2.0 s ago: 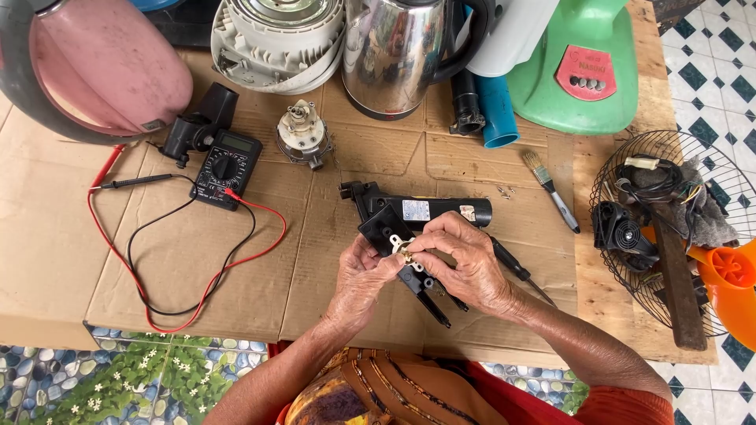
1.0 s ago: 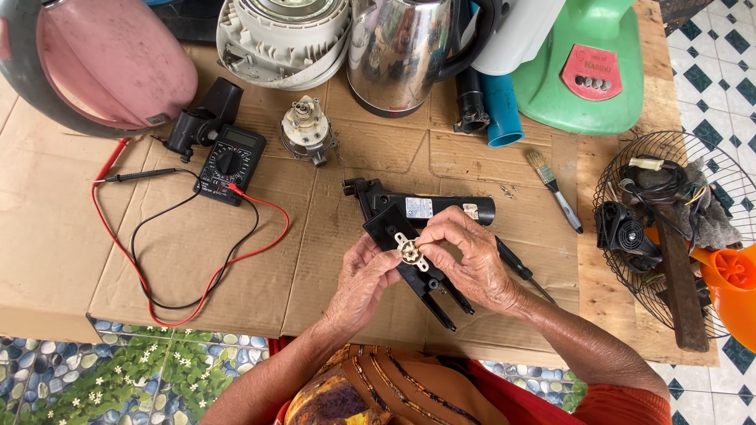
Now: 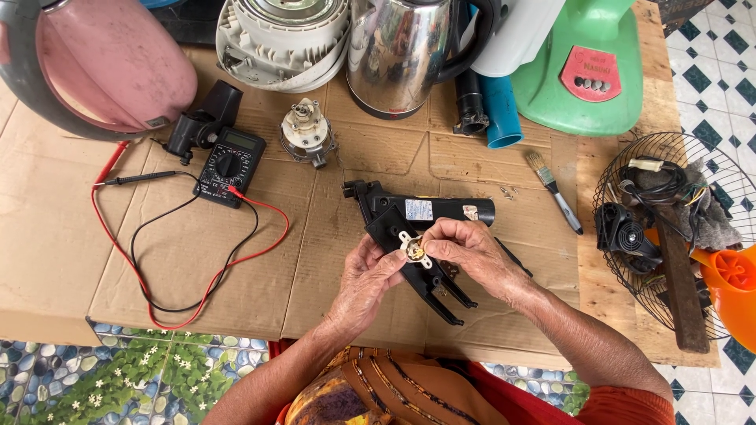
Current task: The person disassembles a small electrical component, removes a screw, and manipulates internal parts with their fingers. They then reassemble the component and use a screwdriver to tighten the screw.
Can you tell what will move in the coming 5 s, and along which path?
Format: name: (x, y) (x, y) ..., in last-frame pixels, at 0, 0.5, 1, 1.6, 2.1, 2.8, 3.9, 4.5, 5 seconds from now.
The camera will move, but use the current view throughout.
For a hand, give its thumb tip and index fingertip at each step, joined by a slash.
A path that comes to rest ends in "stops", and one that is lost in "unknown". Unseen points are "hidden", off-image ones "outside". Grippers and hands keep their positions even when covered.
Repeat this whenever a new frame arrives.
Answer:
black forked plastic cover with white rotary switch: (411, 255) (412, 255) (410, 255) (410, 255) (410, 254) (408, 252) (365, 200) (371, 204) (395, 213)
small brass switch contact: (417, 250) (418, 249) (415, 248) (415, 249) (414, 249) (410, 247) (365, 195) (370, 200) (396, 208)
left hand: (402, 255)/(396, 233) (402, 254)/(394, 231) (403, 254)/(395, 232) (404, 251)/(398, 231) (405, 255)/(396, 232) (403, 255)/(392, 230) (355, 200)/(346, 183) (360, 206)/(350, 189) (383, 214)/(374, 195)
right hand: (425, 247)/(426, 259) (425, 244)/(427, 251) (423, 246)/(427, 252) (422, 242)/(429, 248) (418, 248)/(420, 246) (412, 244)/(418, 246) (475, 263)/(473, 257) (456, 276)/(453, 258) (461, 268)/(459, 268)

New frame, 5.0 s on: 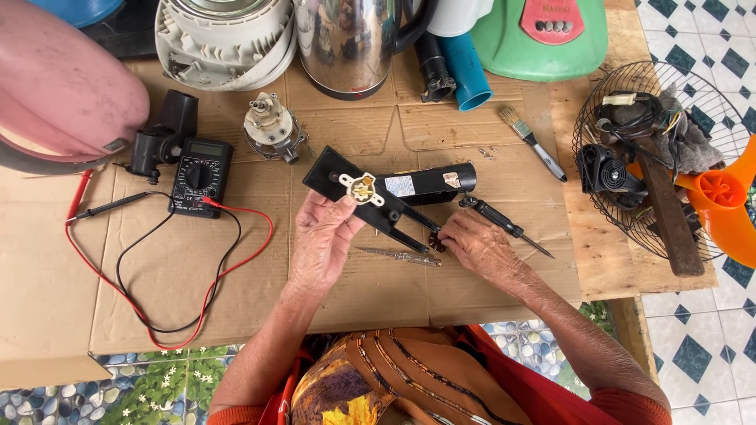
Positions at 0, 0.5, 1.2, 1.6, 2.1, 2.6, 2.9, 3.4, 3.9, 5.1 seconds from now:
black forked plastic cover with white rotary switch: (363, 196) (379, 186) (396, 165) (421, 165) (414, 178) (410, 179) (406, 180) (401, 186) (397, 194) (391, 197)
brown round switch contact plate: (437, 241) (440, 249) (468, 274) (513, 165) (462, 156) (449, 157) (435, 155) (417, 160) (407, 175) (401, 180)
small brass switch contact: (363, 190) (379, 181) (396, 159) (423, 160) (415, 172) (411, 172) (408, 175) (402, 182) hidden hidden
left hand: (351, 198)/(338, 180) (370, 186)/(356, 169) (378, 174)/(371, 152) (413, 166)/(403, 142) (404, 175)/(397, 156) (399, 177)/(393, 157) (399, 180)/(391, 157) (392, 188)/(384, 162) (388, 195)/(379, 172) (383, 197)/(373, 175)
right hand: (445, 239)/(443, 238) (451, 251)/(434, 231) (474, 277)/(481, 271) (520, 172)/(531, 139) (467, 185)/(469, 148) (445, 185)/(461, 163) (439, 174)/(452, 161) (423, 174)/(434, 167) (422, 176)/(424, 159) (420, 173)/(420, 164)

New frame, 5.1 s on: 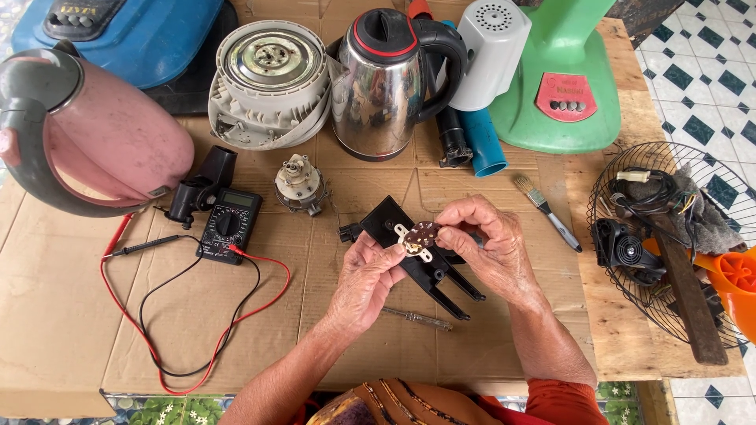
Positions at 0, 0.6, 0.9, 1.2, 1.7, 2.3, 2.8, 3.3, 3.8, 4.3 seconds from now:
brown round switch contact plate: (423, 235) (446, 219) (451, 219) (466, 219) (442, 222) (435, 226) (429, 228) (423, 235) (420, 236) (430, 240)
right hand: (441, 228)/(441, 220) (454, 227)/(459, 224) (449, 235)/(461, 228) (465, 226)/(477, 220) (458, 213)/(457, 220) (447, 214)/(447, 221) (438, 224)/(442, 216) (439, 236)/(442, 223) (434, 230)/(437, 217) (445, 227)/(445, 224)

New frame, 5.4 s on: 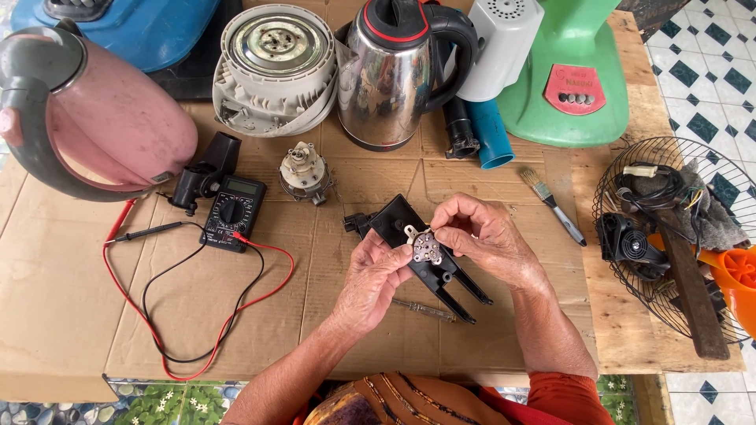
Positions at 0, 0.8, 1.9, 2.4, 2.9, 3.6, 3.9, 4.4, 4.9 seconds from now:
black forked plastic cover with white rotary switch: (419, 249) (417, 248) (408, 246) (407, 246) (407, 248) (400, 255) (398, 257) (401, 256) (412, 271)
brown round switch contact plate: (426, 247) (425, 246) (420, 247) (418, 249) (417, 250) (441, 235) (466, 248) (459, 294) hidden
small brass switch contact: hidden hidden hidden hidden hidden (400, 254) (398, 256) (404, 258) (421, 273)
left hand: (412, 249)/(405, 228) (422, 252)/(409, 227) (419, 263)/(397, 231) (418, 264)/(397, 234) (415, 266)/(394, 236) (384, 256)/(385, 236) (381, 259)/(381, 237) (384, 264)/(382, 243) (405, 269)/(405, 251)
right hand: (434, 234)/(436, 227) (430, 236)/(433, 228) (425, 233)/(426, 234) (424, 233)/(426, 237) (421, 233)/(425, 238) (457, 216)/(448, 216) (477, 237)/(473, 236) (467, 286)/(469, 287) (436, 274)/(424, 264)

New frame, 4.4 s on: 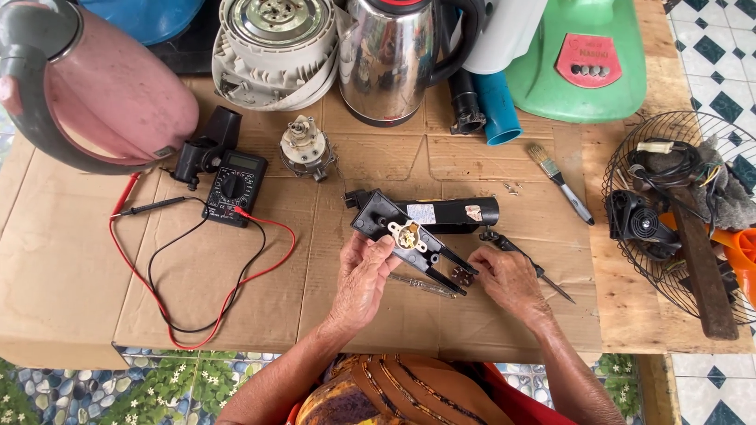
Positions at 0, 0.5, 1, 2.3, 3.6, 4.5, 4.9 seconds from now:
black forked plastic cover with white rotary switch: (404, 236) (414, 251) (407, 249) (411, 259) (359, 221) (338, 241) (338, 238)
small brass switch contact: (406, 237) (422, 252) (414, 249) (426, 252) (428, 323) (430, 311) (430, 312)
left hand: (386, 244)/(384, 222) (407, 249)/(407, 231) (402, 249)/(402, 229) (402, 249)/(403, 232) (337, 222)/(333, 206) (326, 227)/(329, 219) (325, 223)/(322, 210)
right hand: (472, 267)/(474, 269) (438, 254)/(425, 243) (424, 248)/(416, 241) (429, 246)/(434, 251) (430, 325)/(425, 324) (437, 316)/(436, 318) (436, 317)/(435, 319)

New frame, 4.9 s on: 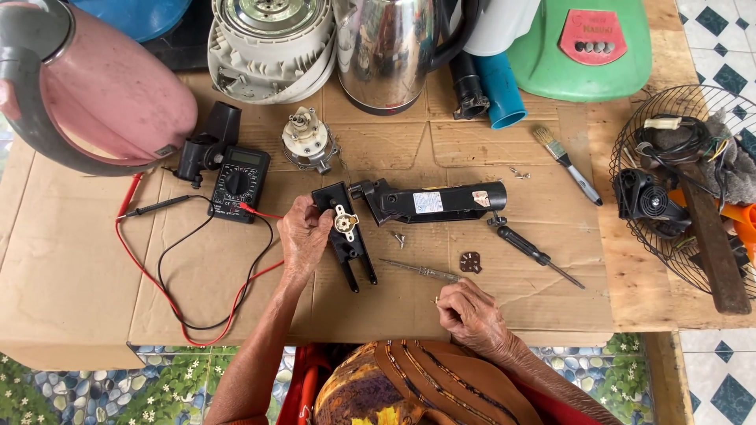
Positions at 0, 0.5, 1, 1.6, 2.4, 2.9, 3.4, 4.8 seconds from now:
small brass switch contact: (438, 300) (441, 273) (421, 262) (394, 263) (409, 254) (411, 254) (412, 254) (401, 262)
left hand: (329, 215)/(325, 202) (320, 214)/(310, 200) (403, 271)/(393, 249) (391, 267)/(385, 262) (335, 220)/(334, 222) (333, 224)/(331, 221) (325, 230)/(328, 223) (397, 272)/(396, 258)
right hand: (445, 305)/(444, 307) (446, 275)/(453, 272) (423, 262)/(428, 256) (401, 259)/(406, 255) (413, 256)/(413, 255) (414, 256)/(415, 253) (415, 256)/(416, 253) (405, 262)/(406, 259)

